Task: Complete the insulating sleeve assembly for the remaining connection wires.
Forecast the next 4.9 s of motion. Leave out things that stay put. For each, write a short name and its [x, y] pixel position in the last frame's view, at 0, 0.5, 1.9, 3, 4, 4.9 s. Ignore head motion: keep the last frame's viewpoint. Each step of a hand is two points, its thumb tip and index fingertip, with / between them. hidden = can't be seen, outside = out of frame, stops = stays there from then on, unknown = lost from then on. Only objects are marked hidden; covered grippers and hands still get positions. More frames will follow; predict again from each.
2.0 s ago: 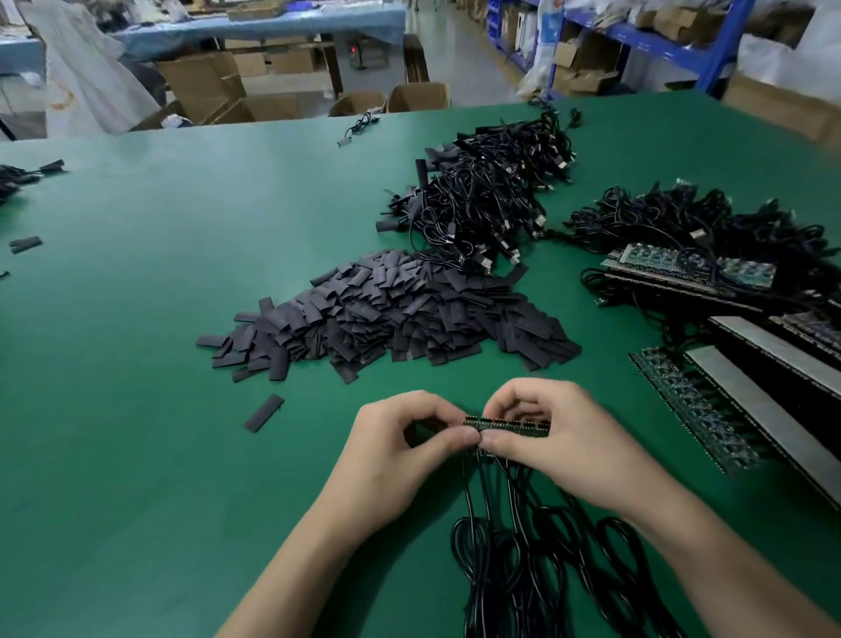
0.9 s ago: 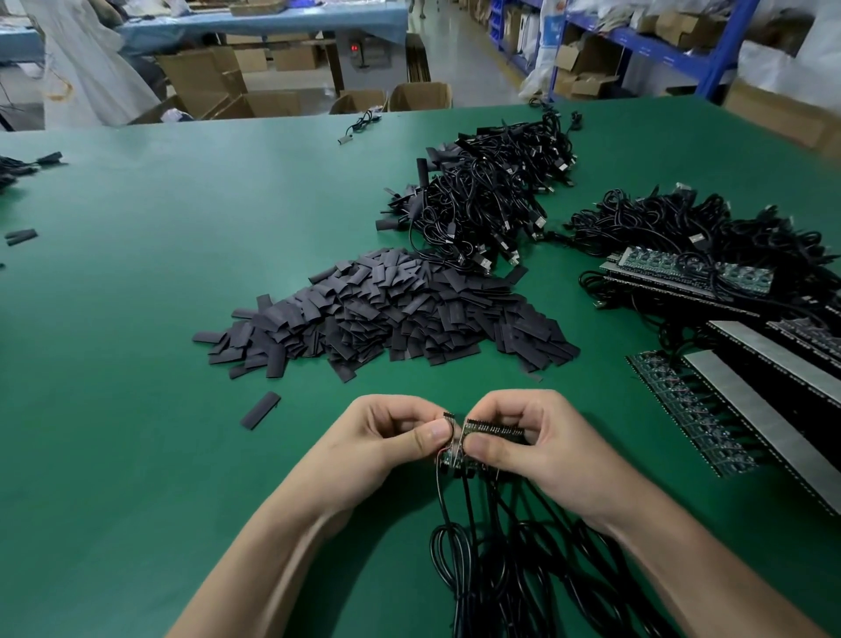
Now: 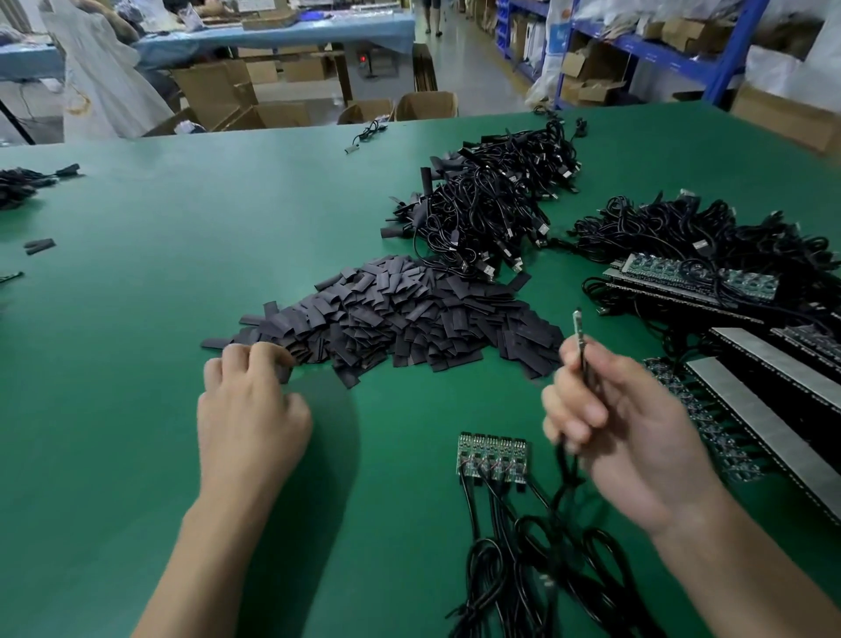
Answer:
black USB cable with small circuit board: [581, 347] [470, 402] [495, 376] [486, 421] [485, 428] [488, 434]
flat black insulating sleeve: [283, 408] [299, 403] [453, 414] [451, 418] [453, 426] [460, 434]
left hand: [277, 404]/[284, 372] [307, 403]/[320, 368] [465, 420]/[462, 396] [452, 423]/[454, 403] [458, 429]/[458, 407] [468, 438]/[469, 418]
right hand: [588, 352]/[568, 374] [477, 415]/[485, 423] [500, 386]/[480, 414] [499, 410]/[520, 452] [491, 418]/[523, 463] [490, 424]/[521, 472]

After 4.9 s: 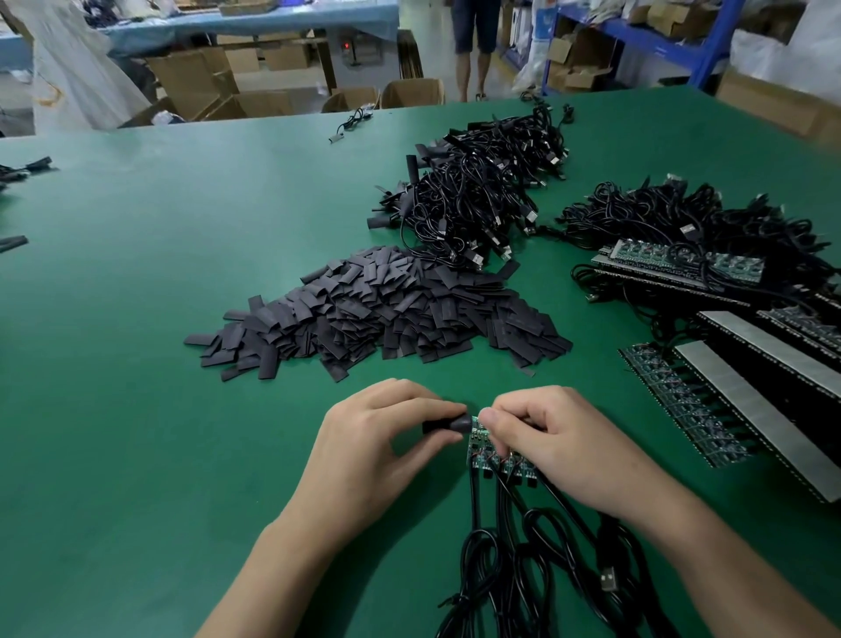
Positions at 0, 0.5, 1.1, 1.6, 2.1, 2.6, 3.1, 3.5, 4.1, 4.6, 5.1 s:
green circuit board panel with black cables: [499, 458] [499, 458] [499, 458] [499, 458] [499, 458] [499, 458] [499, 458] [495, 452] [477, 415] [487, 418] [493, 414]
black USB cable with small circuit board: [478, 424] [479, 419] [477, 420] [478, 423] [493, 403] [484, 400] [484, 370] [478, 100] hidden hidden hidden
black USB cable with small circuit board: hidden hidden hidden hidden hidden hidden [471, 450] [471, 449] [449, 417] [452, 423] [440, 404]
flat black insulating sleeve: [449, 425] [450, 422] [452, 424] [452, 427] [465, 398] [462, 385] [448, 342] [447, 85] hidden hidden hidden
left hand: [459, 429]/[459, 408] [459, 424]/[457, 403] [462, 428]/[461, 407] [463, 430]/[463, 410] [446, 413]/[441, 376] [442, 399]/[443, 369] [428, 382]/[420, 357] [497, 480]/[475, 423] [455, 418]/[446, 407] [452, 422]/[456, 423] [437, 403]/[440, 398]
right hand: [481, 414]/[512, 461] [485, 415]/[490, 438] [481, 418]/[497, 448] [481, 420]/[494, 448] [498, 401]/[488, 424] [484, 398]/[478, 422] [489, 396]/[484, 414] [478, 104]/[481, 114] [463, 419]/[467, 421] [461, 420]/[456, 417] [470, 415]/[470, 394]

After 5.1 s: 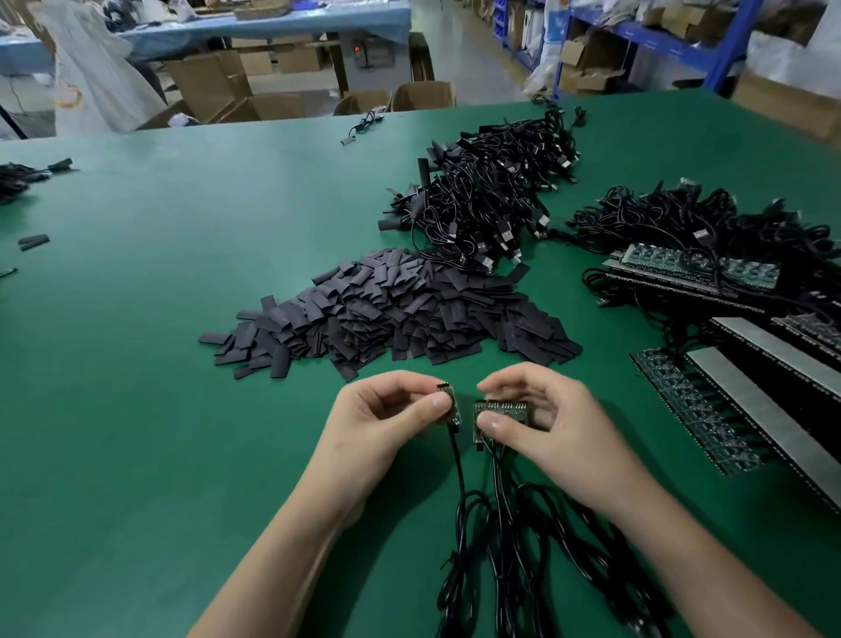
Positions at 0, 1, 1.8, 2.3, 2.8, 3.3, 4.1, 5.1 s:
green circuit board panel with black cables: [502, 417] [509, 450] stops
black USB cable with small circuit board: [449, 405] [508, 372] [525, 373] [504, 401] [501, 423] [503, 432] stops
flat black insulating sleeve: hidden hidden [476, 400] [459, 405] [465, 419] [468, 433] stops
left hand: [446, 405]/[449, 399] [372, 313]/[376, 300] [474, 414]/[481, 394] [453, 413]/[462, 396] [464, 425]/[470, 406] [471, 437]/[479, 419] [473, 438]/[479, 423] [487, 447]/[480, 423]
right hand: [479, 417]/[479, 397] [522, 372]/[517, 399] [513, 405]/[500, 421] [517, 403]/[549, 453] [509, 421]/[545, 471] [506, 431]/[541, 477] [504, 435]/[536, 485] [503, 433]/[533, 486]

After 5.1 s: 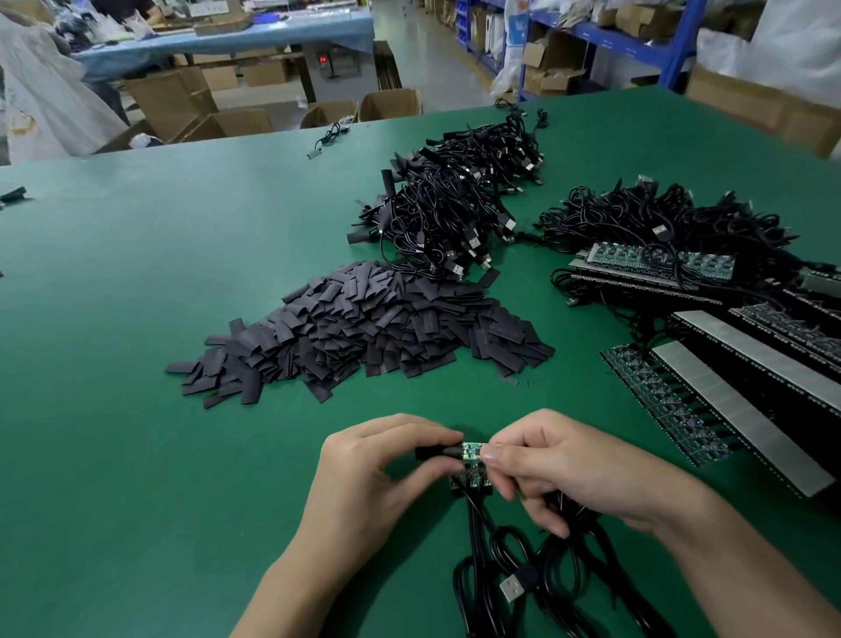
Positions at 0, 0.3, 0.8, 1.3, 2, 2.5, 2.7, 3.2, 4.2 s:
black USB cable with small circuit board: [473, 451] [472, 449] [472, 453] [469, 450] [478, 434] [478, 439] stops
left hand: [462, 460]/[454, 436] [461, 460]/[453, 434] [460, 462]/[453, 438] [459, 459]/[449, 436] [448, 448]/[446, 423] [459, 452]/[457, 430] [462, 453]/[458, 430] [464, 449]/[459, 429] [471, 451]/[458, 431]
right hand: [477, 446]/[509, 497] [474, 445]/[506, 496] [476, 456]/[511, 496] [474, 454]/[508, 487] [485, 429]/[487, 463] [479, 429]/[468, 461] [479, 430]/[471, 463] [476, 430]/[471, 464] [474, 440]/[480, 473]

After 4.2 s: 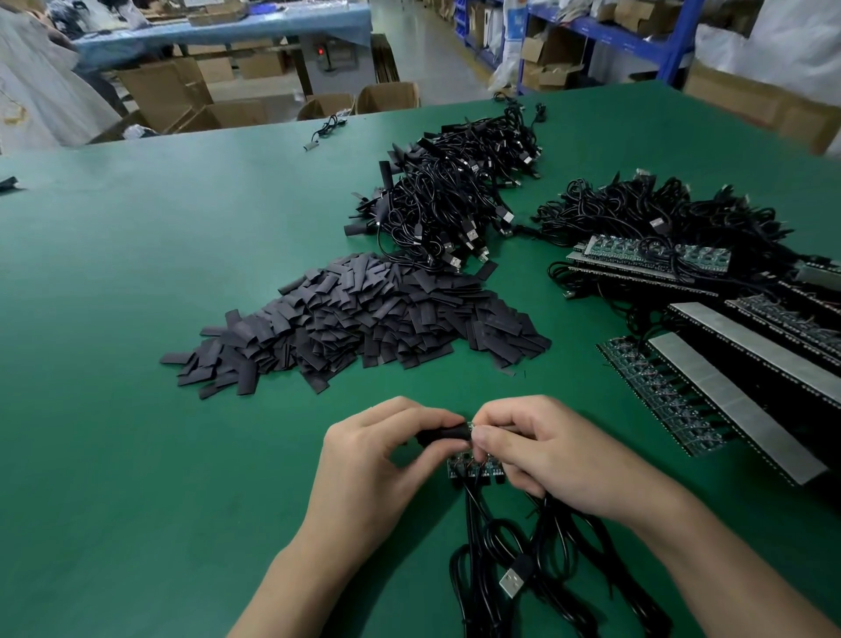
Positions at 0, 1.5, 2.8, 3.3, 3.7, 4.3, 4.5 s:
green circuit board panel with black cables: [474, 467] [474, 467] [474, 467] [464, 463] [457, 453] [443, 418] [444, 419]
black USB cable with small circuit board: [470, 430] [476, 408] [449, 403] [539, 260] [445, 175] hidden hidden
black USB cable with small circuit board: hidden [450, 463] [450, 463] [446, 463] [439, 454] [422, 426] [421, 428]
flat black insulating sleeve: [445, 433] [451, 394] [403, 378] [447, 210] hidden hidden hidden
left hand: [468, 440]/[455, 421] [428, 406]/[430, 388] [378, 379]/[384, 368] [485, 503]/[453, 424] [448, 467]/[432, 441] [423, 426]/[425, 425] [424, 433]/[430, 430]
right hand: [471, 429]/[477, 462] [475, 407]/[471, 434] [475, 429]/[467, 444] [512, 238]/[516, 267] [419, 136]/[431, 150] [429, 417]/[430, 435] [423, 419]/[427, 438]

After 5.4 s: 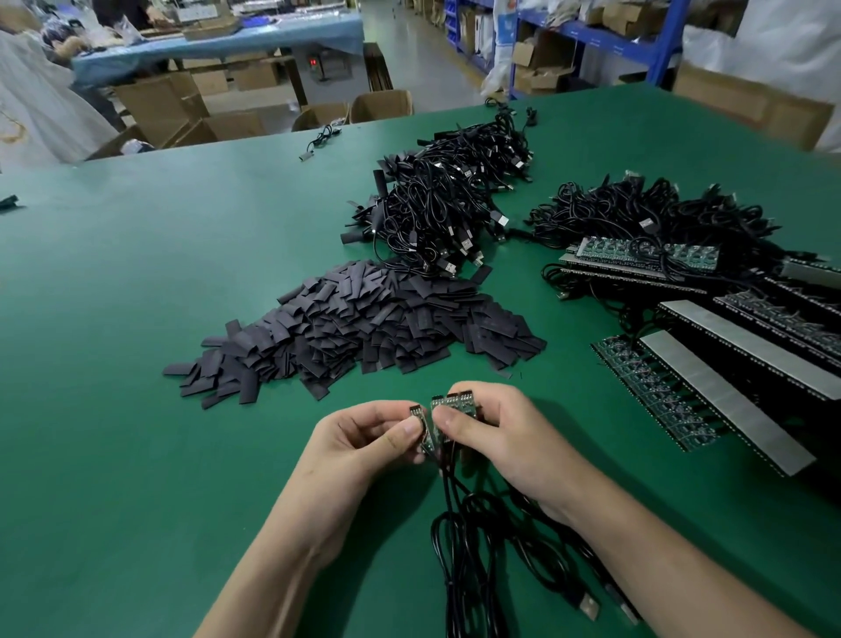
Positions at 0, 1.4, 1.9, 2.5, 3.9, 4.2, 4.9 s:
green circuit board panel with black cables: [455, 409] [459, 442] stops
black USB cable with small circuit board: [422, 428] [499, 367] [485, 374] [491, 360] [442, 412] [444, 424] [446, 442]
flat black insulating sleeve: hidden hidden hidden [414, 331] [409, 416] [416, 425] [416, 442]
left hand: [419, 428]/[428, 420] [349, 330]/[353, 323] [379, 304]/[371, 306] [409, 346]/[402, 330] [416, 424]/[413, 406] [422, 430]/[420, 411] [429, 441]/[426, 428]
right hand: [430, 403]/[428, 430] [497, 355]/[489, 391] [485, 369]/[477, 402] [489, 364]/[483, 396] [450, 420]/[483, 445] [450, 427]/[485, 452] [452, 439]/[490, 459]

